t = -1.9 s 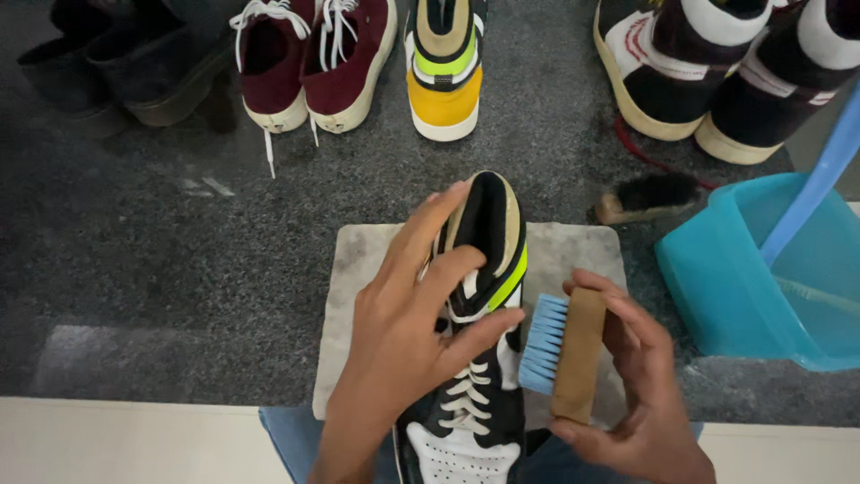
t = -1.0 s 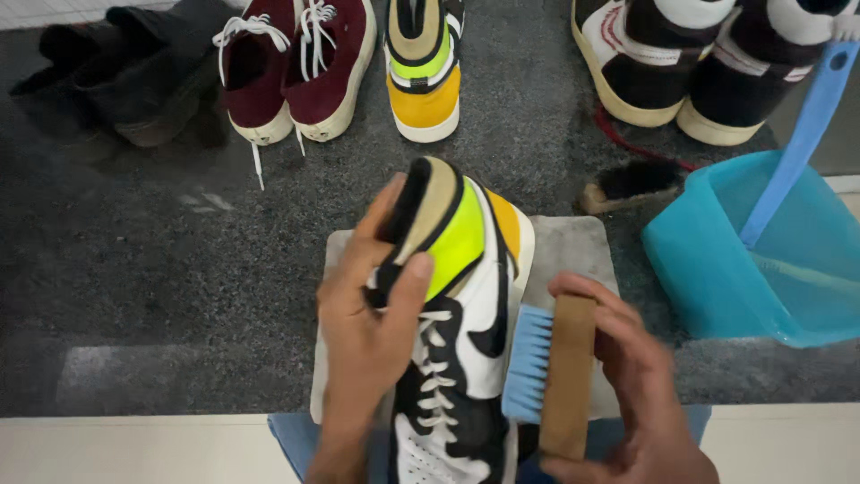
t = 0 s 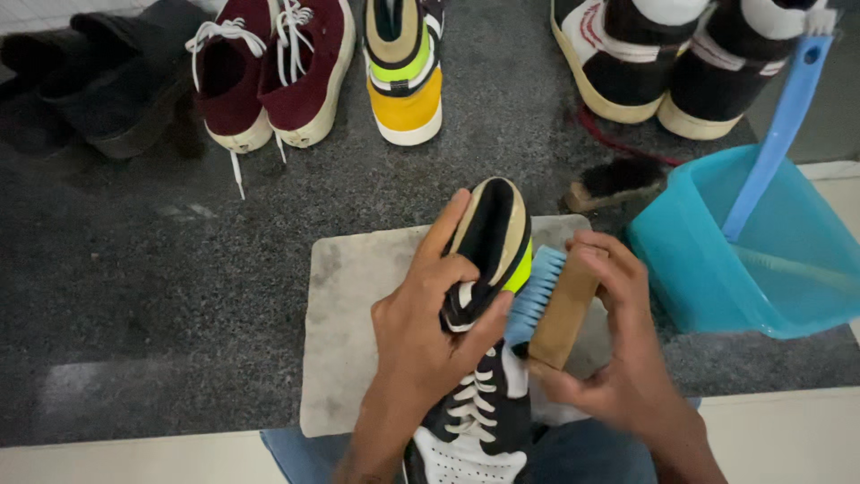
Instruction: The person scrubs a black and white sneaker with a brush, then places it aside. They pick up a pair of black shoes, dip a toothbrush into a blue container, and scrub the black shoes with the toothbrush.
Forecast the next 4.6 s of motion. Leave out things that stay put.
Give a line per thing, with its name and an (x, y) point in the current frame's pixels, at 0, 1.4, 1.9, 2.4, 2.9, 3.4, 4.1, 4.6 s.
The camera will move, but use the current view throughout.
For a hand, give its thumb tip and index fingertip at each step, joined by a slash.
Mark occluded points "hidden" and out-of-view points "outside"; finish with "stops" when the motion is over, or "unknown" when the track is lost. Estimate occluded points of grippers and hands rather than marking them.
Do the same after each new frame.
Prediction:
black and white high-top sneaker with yellow heel: (477, 343) (381, 307) (381, 300) (376, 302) (429, 300) (431, 308) (414, 300) (416, 305)
wooden brush with blue bristles: (551, 307) (569, 349) (570, 306) (515, 351) (630, 362) (621, 370) (544, 402) (556, 368)
left hand: (504, 291)/(472, 276) (433, 288)/(464, 252) (470, 294)/(476, 266) (484, 303)/(472, 267) (454, 337)/(454, 320) (568, 442)/(507, 341) (413, 429)/(409, 374) (490, 483)/(461, 340)
right hand: (536, 359)/(581, 251) (554, 412)/(617, 287) (543, 366)/(630, 265) (480, 401)/(523, 331) (663, 356)/(645, 339) (686, 396)/(598, 325) (577, 447)/(529, 350) (583, 412)/(560, 319)

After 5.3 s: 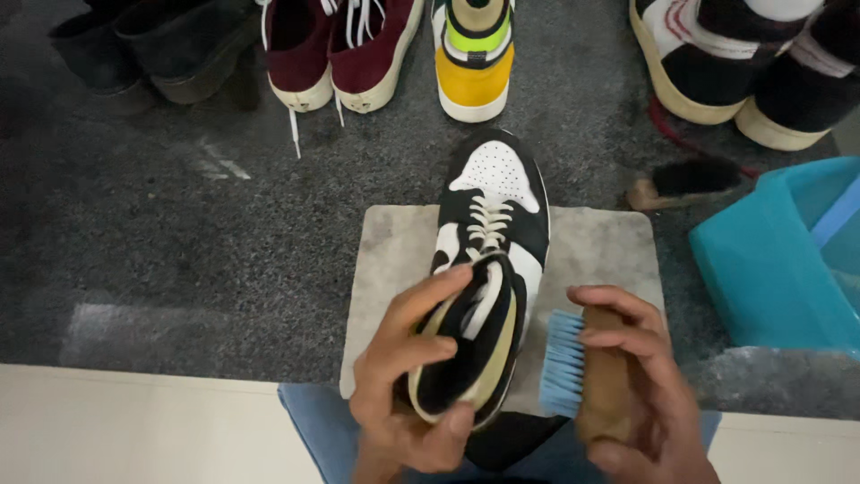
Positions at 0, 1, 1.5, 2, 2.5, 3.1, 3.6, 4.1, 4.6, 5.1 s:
black and white high-top sneaker with yellow heel: (481, 276) (474, 277) (510, 266) (505, 264) (508, 260) (508, 260) (511, 265) (515, 218) (573, 58) (556, 42)
wooden brush with blue bristles: (589, 370) (562, 365) (576, 360) (572, 354) (591, 295) (576, 307) (596, 292) (619, 308) (676, 172) (655, 53)
left hand: (459, 404)/(451, 339) (457, 404)/(418, 343) (514, 403)/(478, 333) (507, 401)/(475, 334) (514, 392)/(478, 328) (511, 392)/(475, 323) (522, 409)/(478, 326) (469, 285)/(463, 238) (632, 110)/(592, 111) (551, 122)/(517, 59)
right hand: (589, 418)/(582, 326) (569, 431)/(610, 311) (571, 424)/(597, 304) (574, 431)/(604, 290) (569, 363)/(615, 227) (561, 383)/(604, 237) (570, 343)/(624, 232) (654, 313)/(623, 263) (756, 144)/(664, 175) (739, 25)/(594, 68)

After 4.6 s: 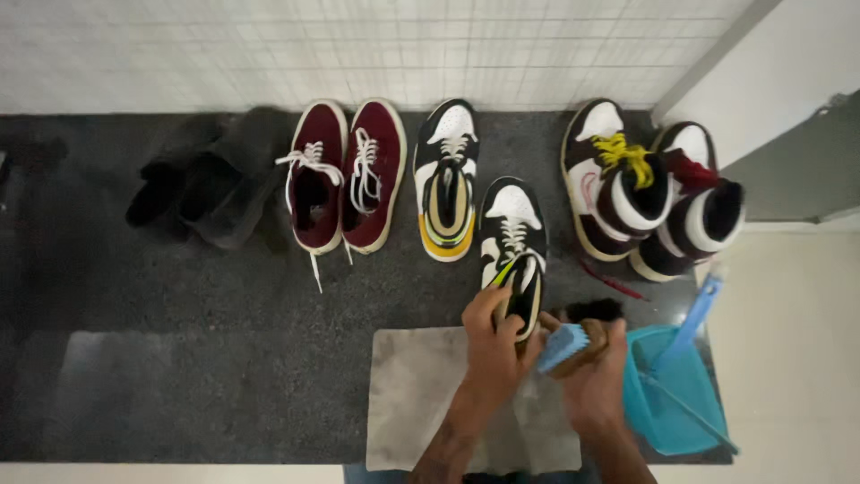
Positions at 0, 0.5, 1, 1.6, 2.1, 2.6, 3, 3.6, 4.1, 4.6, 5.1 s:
black and white high-top sneaker with yellow heel: (512, 255) (503, 227) (497, 175) (485, 179) stops
wooden brush with blue bristles: (571, 347) (550, 304) (537, 233) (298, 328) (237, 317) (212, 316) (206, 311) stops
black loafer: (168, 181) (168, 181) (168, 181) (168, 181) (168, 181) (168, 181) (168, 181) (152, 210) (205, 305) (351, 376) (428, 364)
black loafer: (235, 177) (235, 177) (235, 177) (235, 177) (235, 177) (235, 177) (235, 177) (228, 201) (283, 272) (423, 347) (491, 350)
left hand: (540, 327)/(518, 324) (497, 311)/(475, 269) (493, 265)/(493, 258) (247, 342)/(263, 336) (214, 328)/(217, 324) (184, 295)/(186, 289) (153, 244)/(132, 223) (147, 266)/(143, 277) (229, 402)/(218, 425) outside (455, 462)/outside
right hand: (621, 322)/(571, 331) (596, 285)/(526, 261) (581, 212)/(521, 204) (295, 325)/(305, 319) (244, 314)/(266, 305) (206, 279)/(234, 257) (175, 253)/(199, 217) (207, 263)/(215, 263) (288, 374)/(306, 377) (439, 462)/(457, 460) (487, 457)/(503, 462)

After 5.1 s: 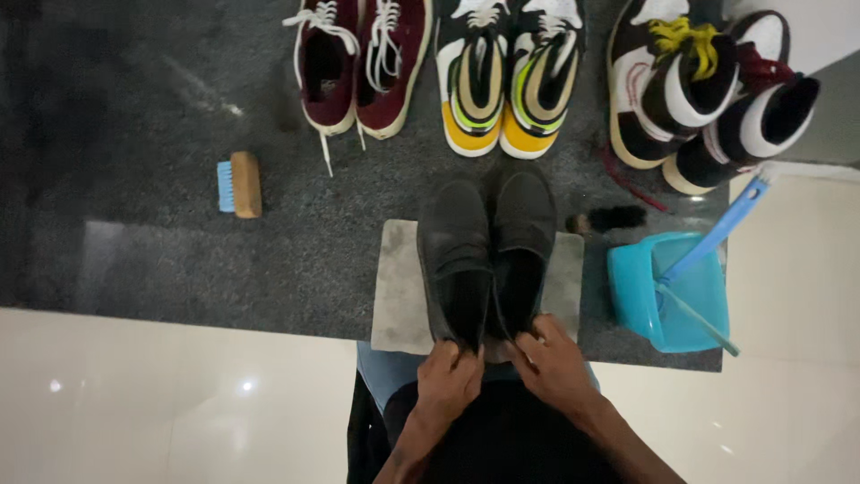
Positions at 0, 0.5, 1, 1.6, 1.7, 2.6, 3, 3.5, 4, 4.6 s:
black and white high-top sneaker with yellow heel: (542, 74) (542, 74) (550, 53) (539, 56) (538, 46) (507, 42) stops
black and white high-top sneaker with yellow heel: (472, 71) (472, 71) (476, 51) (469, 51) (468, 52) (447, 49) stops
maroon sneaker with white laces: (328, 60) (328, 60) (328, 60) (328, 60) (328, 60) (315, 32) (306, 33) (296, 51) (294, 67) (138, 47)
maroon sneaker with white laces: (392, 63) (392, 63) (392, 63) (392, 63) (392, 63) (384, 38) (379, 44) (352, 46) (339, 51) (197, 52)
left hand: (480, 348)/(465, 372) (479, 334)/(469, 323) (511, 125)/(453, 69) (493, 112)/(446, 67) (491, 118)/(445, 74) (316, 96)/(303, 90) (303, 109)/(293, 106) (285, 115)/(290, 125) (286, 134)/(283, 128) (279, 154)/(272, 137)
right hand: (510, 348)/(525, 352) (515, 313)/(516, 294) (524, 128)/(584, 83) (518, 133)/(558, 93) (524, 123)/(578, 76) (376, 130)/(373, 106) (366, 141)/(365, 129) (320, 122)/(339, 117) (310, 133)/(315, 115) (308, 163)/(310, 125)

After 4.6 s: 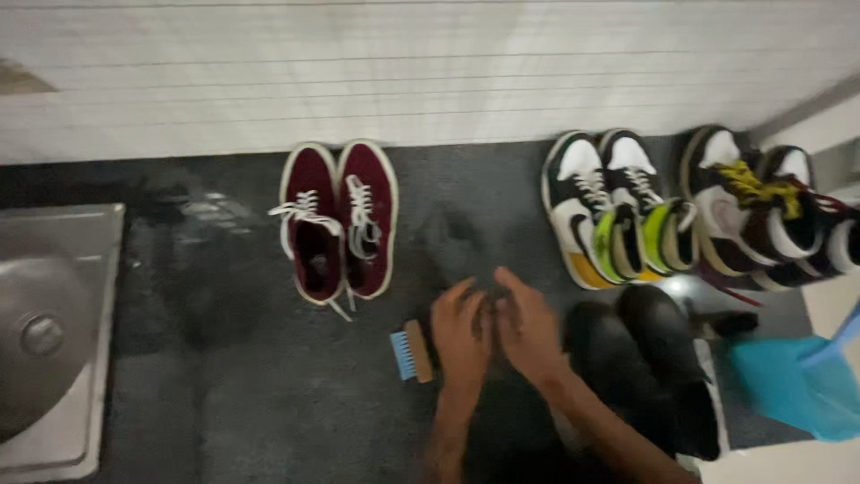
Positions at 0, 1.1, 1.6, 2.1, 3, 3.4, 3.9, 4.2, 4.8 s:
black and white high-top sneaker with yellow heel: (641, 202) (630, 209) (498, 218) (494, 208) (479, 219) stops
black and white high-top sneaker with yellow heel: (585, 208) (578, 212) (439, 229) (435, 218) (424, 236) stops
black loafer: (607, 370) (607, 370) (607, 370) (607, 370) (607, 370) (613, 376) (609, 384) (609, 383) (621, 390)
black loafer: (672, 366) (672, 366) (672, 366) (672, 366) (672, 366) (691, 365) (676, 373) (679, 375) (676, 384)
left hand: (483, 306)/(484, 295) (594, 271)/(569, 245) (469, 294)/(436, 273) (467, 277)/(425, 261) (660, 323)/(654, 311) (673, 420)/(612, 359) (603, 391)/(610, 356) (601, 387)/(610, 355) (656, 451)/(615, 397)
right hand: (504, 308)/(500, 275) (632, 272)/(657, 242) (504, 284)/(524, 242) (496, 277)/(522, 233) (677, 318)/(665, 300) (673, 380)/(675, 340) (682, 377)/(675, 348) (679, 376)/(680, 347) (712, 418)/(693, 369)

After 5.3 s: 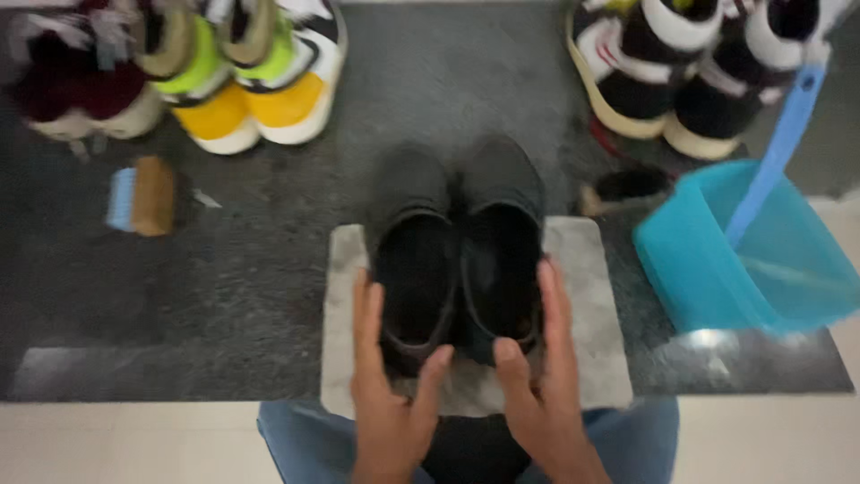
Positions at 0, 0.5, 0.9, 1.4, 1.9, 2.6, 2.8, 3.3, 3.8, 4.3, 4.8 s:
wooden brush with blue bristles: (142, 198) (142, 198) (142, 198) (143, 193) (183, 249) (448, 374) (608, 290) (575, 248) (567, 262) (581, 258) (581, 258)
black loafer: (411, 255) (403, 241) (403, 241) (403, 241) (403, 241) (403, 241) (403, 241) (403, 241) (403, 241) (409, 252) (374, 248)
black loafer: (501, 246) (491, 221) stops
left hand: (441, 345)/(372, 282) (285, 347)/(297, 316) (142, 292)/(144, 273) (167, 230)/(139, 237) (175, 284)/(152, 277) (405, 406)/(388, 343) (556, 386)/(528, 335) (511, 354)/(502, 344) (512, 296)/(493, 302) (460, 332)/(402, 300) (374, 318)/(358, 354)
right hand: (506, 335)/(547, 267) (360, 384)/(335, 378) (220, 324)/(204, 290) (222, 266)/(232, 226) (215, 249)/(250, 199) (486, 411)/(489, 341) (614, 322)/(629, 279) (580, 261)/(600, 231) (558, 275)/(595, 237) (580, 278)/(610, 248) (454, 350)/(454, 300)

